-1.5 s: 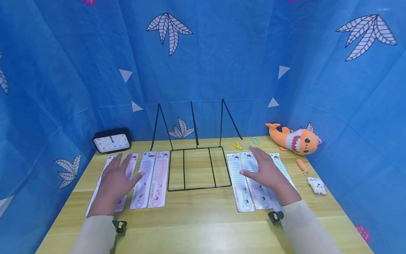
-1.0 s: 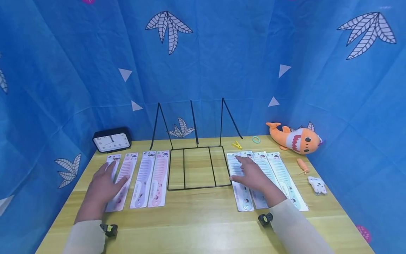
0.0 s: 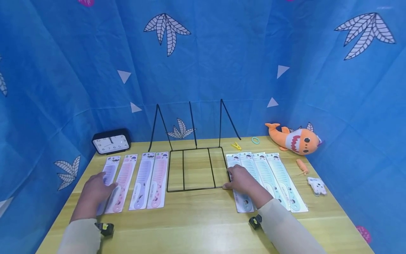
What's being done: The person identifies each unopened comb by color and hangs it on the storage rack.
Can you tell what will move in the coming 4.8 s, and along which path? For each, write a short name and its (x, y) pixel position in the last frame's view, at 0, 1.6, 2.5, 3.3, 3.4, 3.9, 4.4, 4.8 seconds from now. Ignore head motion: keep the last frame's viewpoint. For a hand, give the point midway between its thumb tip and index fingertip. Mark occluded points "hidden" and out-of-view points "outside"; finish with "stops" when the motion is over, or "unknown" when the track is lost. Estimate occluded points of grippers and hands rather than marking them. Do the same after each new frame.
packaged purple comb: (105, 183) hidden (103, 180) (110, 151) (114, 150) (133, 159) (146, 171) (150, 172)

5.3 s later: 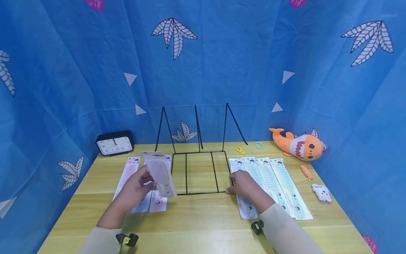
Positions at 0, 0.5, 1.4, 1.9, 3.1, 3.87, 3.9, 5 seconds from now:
packaged purple comb: (160, 174) (162, 174) (164, 151) (166, 140) (166, 134) stops
left hand: (160, 175) (161, 176) (159, 156) (161, 144) (164, 140) (160, 140) (159, 140) (121, 185)

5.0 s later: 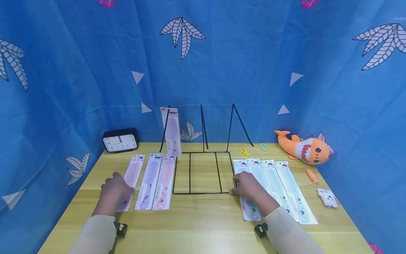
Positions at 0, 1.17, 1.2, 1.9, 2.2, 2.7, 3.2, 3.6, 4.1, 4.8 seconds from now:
packaged pink comb: (131, 180) (128, 184) (128, 184) (124, 184) (119, 178) (126, 158) (157, 174) (188, 176) (199, 172) (199, 168)
left hand: (126, 183) (124, 190) (124, 190) (117, 188) (113, 185) (126, 168) (159, 177) (179, 182) (188, 177) (189, 177)

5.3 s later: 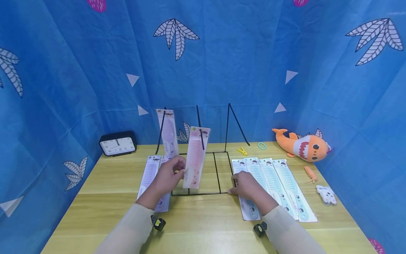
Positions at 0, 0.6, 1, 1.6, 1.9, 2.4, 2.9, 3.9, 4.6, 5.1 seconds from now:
packaged pink comb: (196, 157) (198, 139) (198, 135) stops
packaged purple comb: (148, 179) (148, 179) (148, 179) (148, 179) (148, 179) (148, 179) (148, 179) (147, 180) (138, 182) (136, 183)
left hand: (188, 166) (193, 150) (193, 147) (195, 145) (196, 145) (195, 147) (189, 154) (150, 181) (137, 184) (135, 186)

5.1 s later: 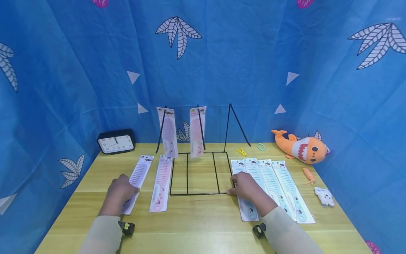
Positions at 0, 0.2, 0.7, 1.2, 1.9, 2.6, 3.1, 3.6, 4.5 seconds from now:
packaged purple comb: (136, 183) (135, 184) (131, 185) (133, 169) (142, 171) (162, 178) (162, 176) (163, 170) (165, 143)
left hand: (134, 185) (132, 185) (126, 182) (130, 173) (144, 172) (161, 178) (161, 177) (159, 174) (161, 149)

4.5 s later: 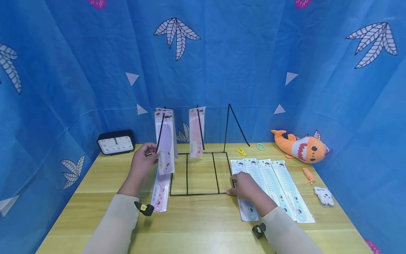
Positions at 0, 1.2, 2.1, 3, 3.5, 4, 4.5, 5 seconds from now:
packaged pink comb: (162, 186) (162, 186) (160, 183) (147, 182) (141, 183) (137, 185) (130, 183) (129, 168)
left hand: (160, 149) (163, 146) (162, 171) (146, 179) (138, 183) (137, 183) (125, 179) (124, 167)

